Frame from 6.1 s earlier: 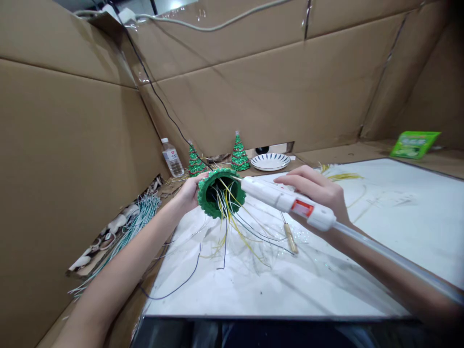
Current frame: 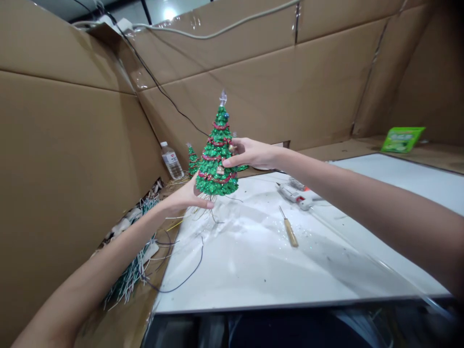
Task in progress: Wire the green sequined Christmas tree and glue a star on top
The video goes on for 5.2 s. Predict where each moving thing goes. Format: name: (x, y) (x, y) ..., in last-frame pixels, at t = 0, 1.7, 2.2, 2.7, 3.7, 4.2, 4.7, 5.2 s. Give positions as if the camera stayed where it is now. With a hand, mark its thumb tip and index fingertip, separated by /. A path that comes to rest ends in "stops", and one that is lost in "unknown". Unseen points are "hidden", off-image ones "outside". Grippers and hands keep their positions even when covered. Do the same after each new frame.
green Christmas tree with red garland: (218, 159) (234, 203) (233, 203) (233, 203) (244, 204) (244, 204) (239, 202) (239, 203)
yellow wire with LED tip: hidden hidden hidden hidden (271, 166) (285, 178) (302, 203) (289, 213)
right hand: (224, 166)/(209, 150) (245, 213)/(222, 192) (348, 205)/(337, 203) (345, 203)/(347, 206) (263, 160)/(261, 164) (259, 197)/(264, 206) (272, 211)/(272, 214) (264, 215)/(262, 219)

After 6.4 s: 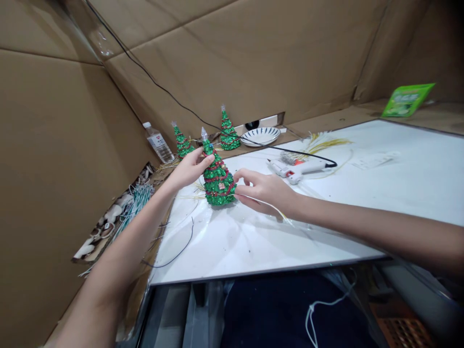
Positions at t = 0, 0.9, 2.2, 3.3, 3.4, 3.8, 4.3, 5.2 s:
yellow wire with LED tip: (265, 203) (224, 138) (222, 191) (227, 214) (224, 226) (224, 226) (224, 226) hidden
right hand: (240, 193)/(241, 195) (213, 167)/(222, 167) (218, 202)/(216, 194) (239, 231)/(247, 233) (234, 213)/(244, 214) (220, 181)/(231, 186) (227, 184)/(233, 190) (228, 185)/(231, 188)

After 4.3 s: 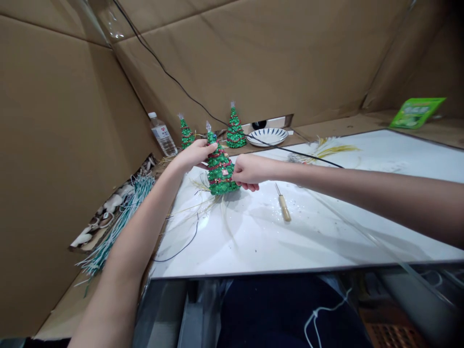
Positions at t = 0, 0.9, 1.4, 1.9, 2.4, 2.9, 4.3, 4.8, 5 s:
white hot glue gun: (300, 170) (300, 170) (300, 170) (300, 170) (300, 170) (300, 170) (295, 174) (292, 174) (281, 166)
right hand: (237, 181)/(243, 188) (237, 182)/(239, 186) (230, 183)/(236, 187) (231, 180)/(233, 184) (231, 179)/(235, 184) (237, 179)/(233, 182) (318, 174)/(296, 169) (310, 169)/(293, 166) (293, 172)/(283, 162)

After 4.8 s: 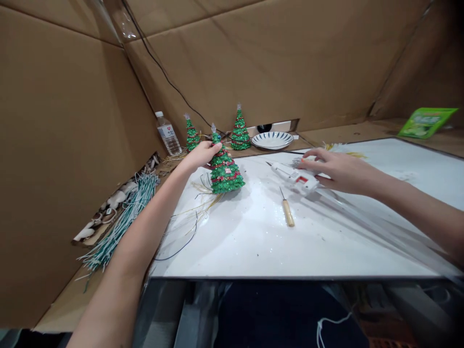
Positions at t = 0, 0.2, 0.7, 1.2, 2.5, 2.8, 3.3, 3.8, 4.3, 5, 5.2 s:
white hot glue gun: (297, 179) (287, 170) (279, 189) (269, 196) stops
right hand: (316, 175)/(298, 170) (299, 177)/(289, 166) (281, 193)/(276, 191) (276, 198)/(272, 197) (280, 195)/(279, 198) (286, 194)/(279, 196) (285, 194)/(281, 196) (285, 194)/(280, 196) (287, 194)/(277, 194) (279, 198)/(271, 198) (278, 199)/(271, 198)

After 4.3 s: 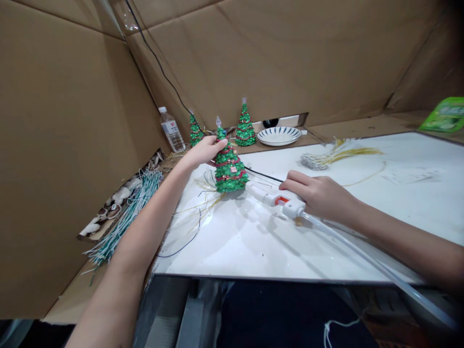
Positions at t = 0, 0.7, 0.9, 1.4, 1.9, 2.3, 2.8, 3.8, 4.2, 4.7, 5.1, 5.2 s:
white hot glue gun: (278, 199) (275, 198) (275, 198) (278, 199) (283, 199) (290, 179) (309, 178) (313, 178) stops
wooden-handled awl: (298, 221) (298, 221) (298, 221) (298, 221) (298, 221) (298, 221) (298, 221) (282, 193) hidden hidden hidden hidden
right hand: (295, 192)/(284, 192) (286, 196)/(278, 196) (286, 197)/(278, 196) (290, 195)/(280, 193) (296, 192)/(285, 190) (305, 176)/(297, 169) (330, 177)/(320, 169) (281, 193)/(273, 183) (259, 184)/(254, 188) stops

